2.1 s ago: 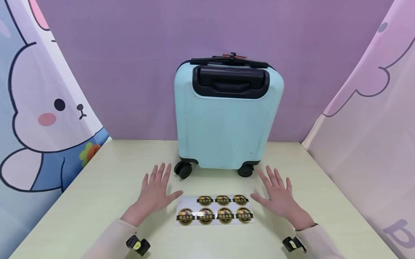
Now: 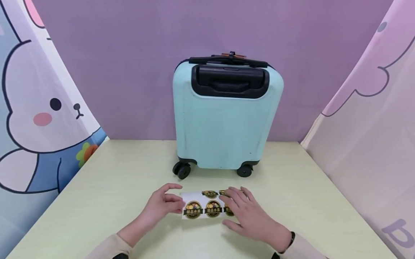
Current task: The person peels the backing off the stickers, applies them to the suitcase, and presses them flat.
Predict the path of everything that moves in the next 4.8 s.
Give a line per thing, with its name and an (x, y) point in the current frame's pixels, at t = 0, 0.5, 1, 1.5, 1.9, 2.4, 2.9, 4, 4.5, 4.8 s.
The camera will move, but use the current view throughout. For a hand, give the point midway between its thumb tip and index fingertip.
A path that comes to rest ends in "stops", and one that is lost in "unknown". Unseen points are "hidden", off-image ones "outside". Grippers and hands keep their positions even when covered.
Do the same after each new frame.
white sticker sheet: (217, 204) (219, 198) (220, 188) (217, 183) (216, 180) (216, 178) stops
round gold and black sticker: (193, 210) (203, 204) (212, 195) (215, 190) (216, 187) (215, 184) stops
left hand: (181, 195) (192, 194) (200, 188) (204, 184) stops
right hand: (220, 210) (214, 202) (212, 197) (211, 193) (211, 190) (212, 188) (211, 187) (212, 189) (213, 192) (215, 191)

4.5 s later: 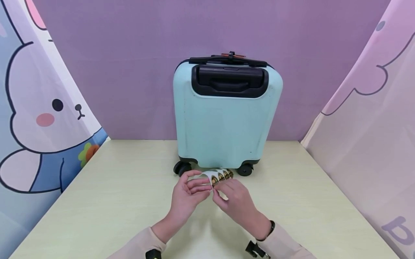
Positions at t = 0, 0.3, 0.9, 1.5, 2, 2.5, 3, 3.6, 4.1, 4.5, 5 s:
white sticker sheet: (216, 177) (215, 176) (213, 176) (211, 176) (210, 176) (209, 178) (208, 178) (208, 180) (207, 181) stops
round gold and black sticker: (215, 182) (215, 181) (214, 184) (216, 183) (219, 182) (221, 181) (225, 178) (228, 177) stops
left hand: (205, 184) (205, 182) (202, 181) (198, 180) (196, 180) (192, 180) (189, 179) (182, 183) (174, 187) (174, 192) (173, 193)
right hand: (214, 190) (216, 190) (218, 186) (220, 184) (224, 182) (228, 180) (233, 178) (236, 178) stops

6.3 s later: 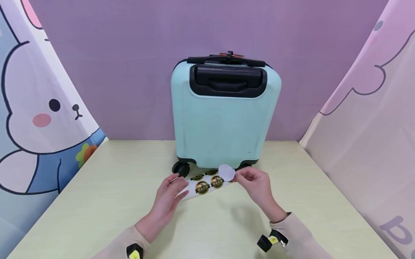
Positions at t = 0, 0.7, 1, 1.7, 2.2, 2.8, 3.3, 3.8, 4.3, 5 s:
round gold and black sticker: (226, 173) (222, 176) (219, 179) (219, 182) (220, 181) (218, 181) (216, 181) (218, 185) (219, 187) (216, 175)
left hand: (180, 179) (203, 182) (211, 183) (216, 185) (215, 185) (211, 186) (208, 185) (211, 189) (210, 189) (206, 174)
right hand: (234, 176) (227, 183) (224, 185) (221, 188) (219, 191) (217, 191) (226, 180) (226, 178) (226, 182) (224, 175)

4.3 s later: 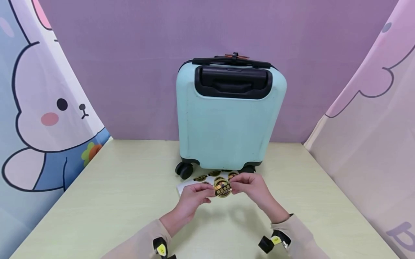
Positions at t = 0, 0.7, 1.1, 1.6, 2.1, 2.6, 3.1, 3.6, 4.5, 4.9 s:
round gold and black sticker: (222, 188) (220, 176) (220, 162) (220, 145) (218, 129) (215, 122) (212, 118) stops
left hand: (214, 190) (210, 175) (210, 160) (210, 142) (208, 127) (205, 120) (202, 118) (201, 118) (201, 119) (195, 119)
right hand: (229, 184) (227, 176) (228, 163) (228, 145) (226, 131) (224, 124) stops

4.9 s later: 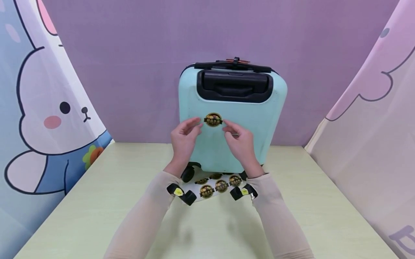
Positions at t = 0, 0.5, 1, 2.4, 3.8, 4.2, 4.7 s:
left hand: (197, 122) (191, 124) (200, 126) (197, 127) (193, 165) (191, 178) (181, 187)
right hand: (225, 126) (229, 124) (219, 117) (227, 117) (242, 145) (238, 157) (236, 168)

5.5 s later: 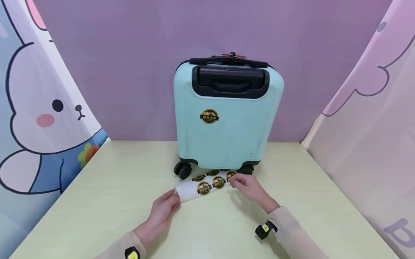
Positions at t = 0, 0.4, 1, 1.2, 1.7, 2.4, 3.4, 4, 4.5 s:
white sticker sheet: (208, 184) (210, 182) (210, 179) (211, 178) (209, 176) (206, 176) stops
left hand: (174, 194) (178, 188) (181, 181) (181, 178) (182, 175) stops
right hand: (229, 181) (224, 186) (219, 185) (216, 185) (208, 183) (200, 180) stops

